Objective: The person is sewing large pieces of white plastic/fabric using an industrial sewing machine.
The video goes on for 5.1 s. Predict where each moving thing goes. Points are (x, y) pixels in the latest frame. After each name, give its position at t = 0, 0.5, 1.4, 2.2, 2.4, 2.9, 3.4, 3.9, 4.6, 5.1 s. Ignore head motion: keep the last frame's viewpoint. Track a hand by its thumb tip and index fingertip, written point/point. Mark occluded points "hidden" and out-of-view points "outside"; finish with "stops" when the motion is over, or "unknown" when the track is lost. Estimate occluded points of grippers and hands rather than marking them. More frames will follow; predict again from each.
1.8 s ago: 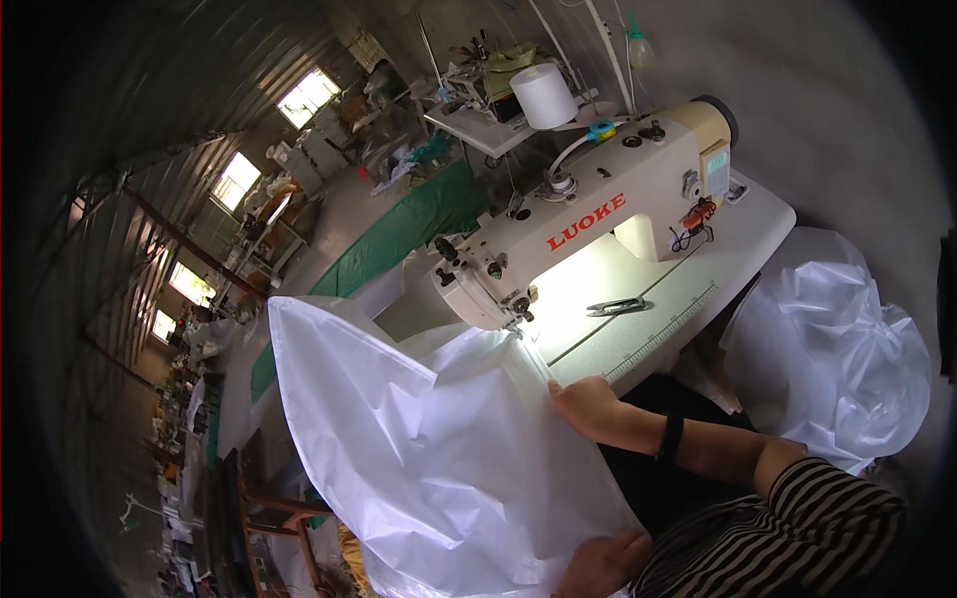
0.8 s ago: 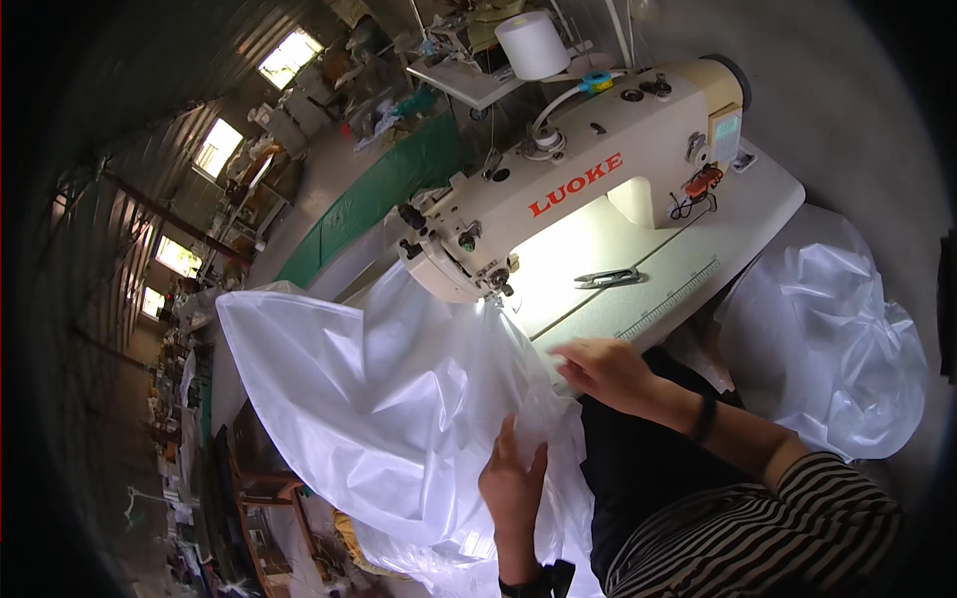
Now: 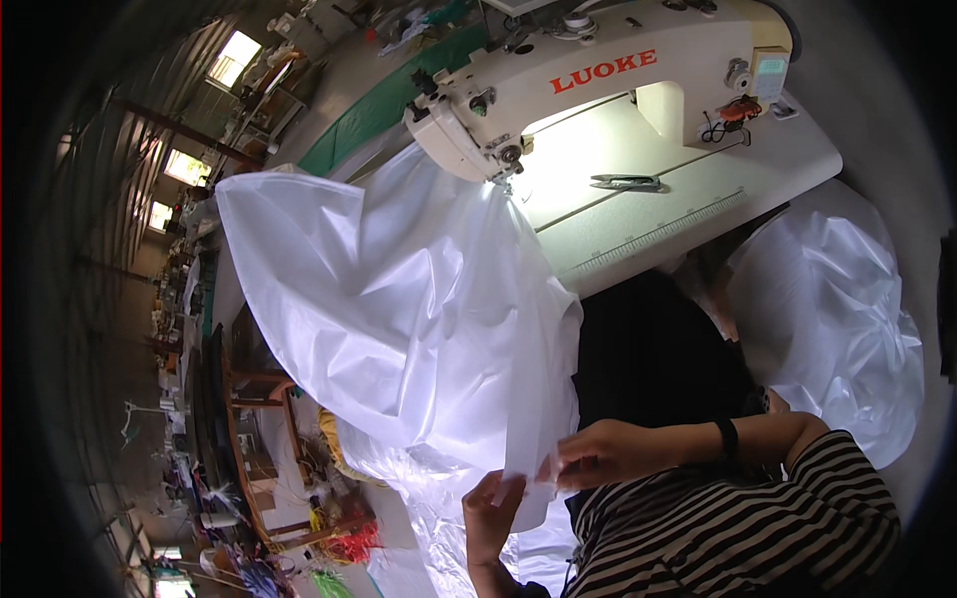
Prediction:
large white plastic sheet: (426, 329) (425, 334) (423, 338) (436, 380) (435, 380) (417, 369) (411, 344) (412, 333) (411, 323) (400, 322)
left hand: (519, 480)/(517, 472) (496, 501)/(501, 496) (414, 511)/(409, 508) (558, 535)/(547, 529) (571, 535)/(566, 526) (566, 524)/(566, 525) (618, 525)/(612, 522) (608, 494)/(611, 490) (655, 438)/(666, 416) (556, 378)/(548, 357)
right hand: (565, 489)/(563, 481) (553, 552)/(528, 542) (578, 363)/(575, 347) (621, 585)/(616, 573) (606, 595)/(601, 583) (578, 431)/(568, 426) (552, 275)/(555, 258) (564, 284)/(538, 246) (576, 320)/(566, 278) (561, 319)/(551, 287)

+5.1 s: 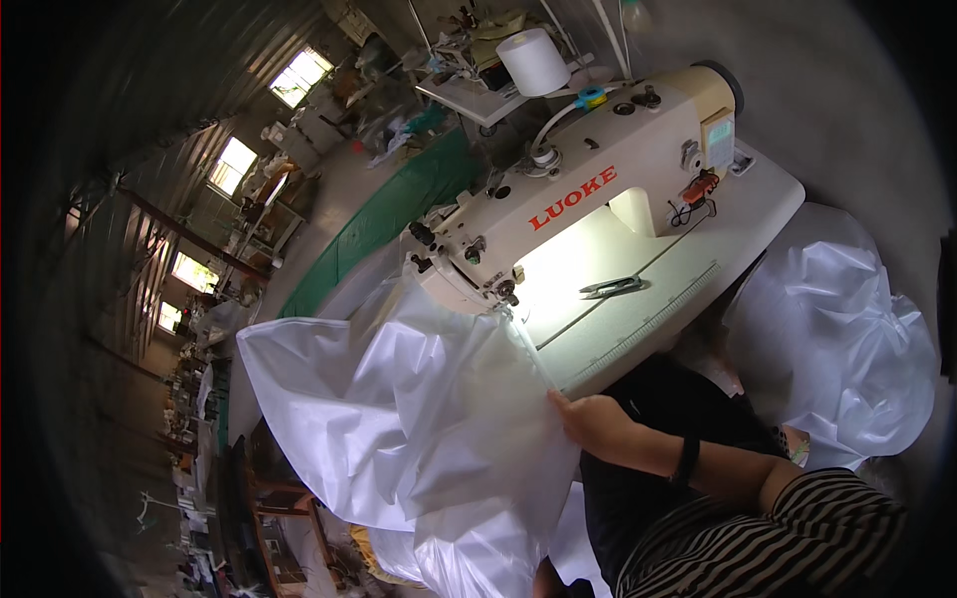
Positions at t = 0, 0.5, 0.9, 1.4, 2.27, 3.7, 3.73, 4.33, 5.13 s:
large white plastic sheet: (426, 441) (425, 435) (426, 430) (427, 428) (421, 432) (428, 428) (430, 429) (415, 391) (421, 405)
left hand: (575, 471)/(565, 454) (621, 508)/(631, 485) (540, 449)/(546, 420) (555, 426)/(559, 398) (531, 411)/(516, 381) (501, 509)/(483, 495) (496, 511)/(477, 498) (406, 400)/(396, 395) (450, 483)/(428, 467)
right hand: (572, 419)/(558, 393) (534, 364)/(529, 340) (565, 400)/(571, 392) (578, 393)/(595, 387) (548, 375)/(540, 357) (590, 420)/(588, 401) (598, 432)/(597, 411) (570, 436)/(567, 443) (577, 482)/(572, 470)

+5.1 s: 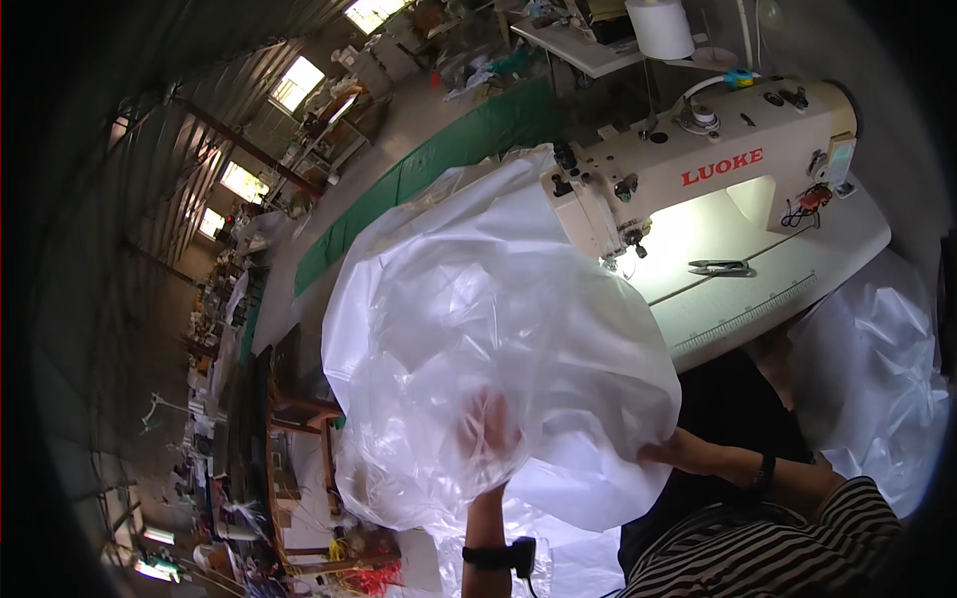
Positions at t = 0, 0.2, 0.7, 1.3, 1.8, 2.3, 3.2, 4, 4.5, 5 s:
large white plastic sheet: (493, 344) (506, 357) (510, 379) (516, 369) (529, 392) (537, 410) (531, 431) (525, 424) (524, 424) (528, 397)
left hand: (502, 434)/(483, 412) (427, 476)/(407, 464) (573, 515)/(537, 514) (598, 534)/(584, 508) (399, 572)/(404, 564) (513, 573)/(522, 557) (390, 553)/(404, 529) (398, 545)/(403, 522) (405, 539)/(413, 520) (388, 538)/(382, 539)
right hand: (641, 458)/(635, 445) (710, 436)/(697, 439) (669, 487)/(662, 481) (676, 423)/(677, 423) (815, 327)/(806, 325) (656, 491)/(637, 471) (699, 557)/(684, 573) (585, 596)/(565, 560) (566, 581)/(552, 573) (679, 449)/(672, 435)

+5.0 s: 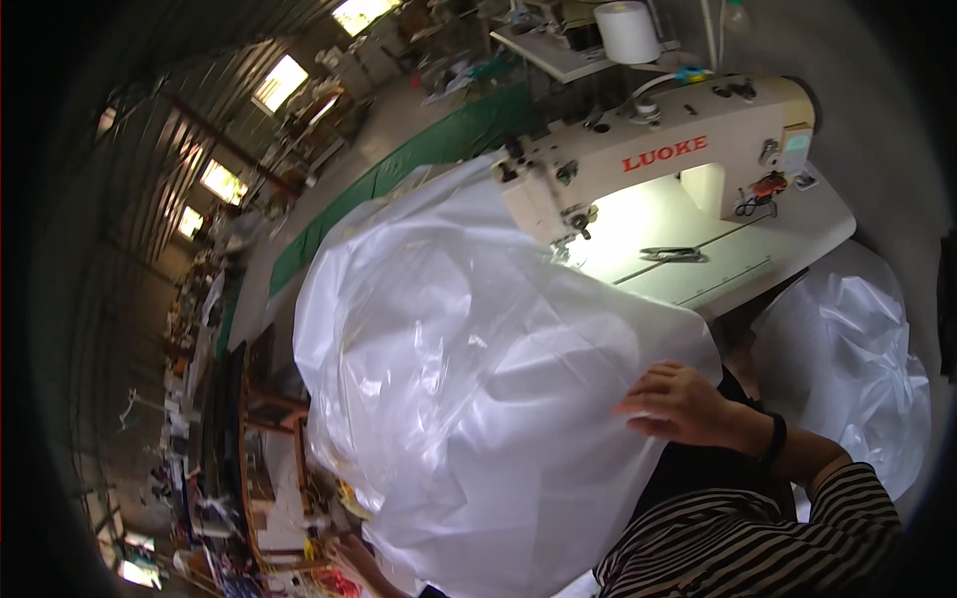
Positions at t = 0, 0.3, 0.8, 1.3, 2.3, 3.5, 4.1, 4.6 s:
large white plastic sheet: (486, 381) (486, 356) (466, 355) (457, 349) (476, 371) (471, 350) (461, 349) (479, 349)
left hand: (354, 526)/(349, 528) (483, 419)/(461, 404) (403, 373)/(403, 366) (511, 460)/(513, 407) (642, 525)/(650, 534) (623, 487)/(636, 480) (464, 362)/(443, 345) (457, 372)/(443, 358)
right hand: (632, 427)/(624, 412) (692, 348)/(710, 315) (611, 539)/(609, 535) (624, 419)/(614, 416) (643, 455)/(634, 447) (601, 347)/(593, 311) (589, 478)/(590, 475) (700, 464)/(703, 448)

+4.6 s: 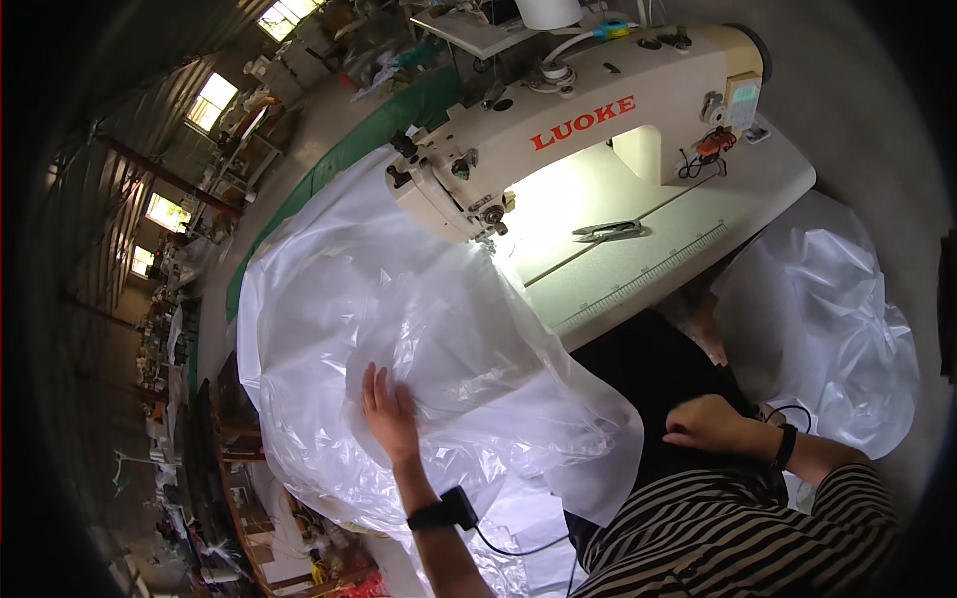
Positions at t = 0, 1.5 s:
large white plastic sheet: (419, 359) (446, 391)
left hand: (400, 387)/(384, 374) (608, 452)/(599, 444)
right hand: (671, 445)/(673, 428) (645, 435)/(642, 404)

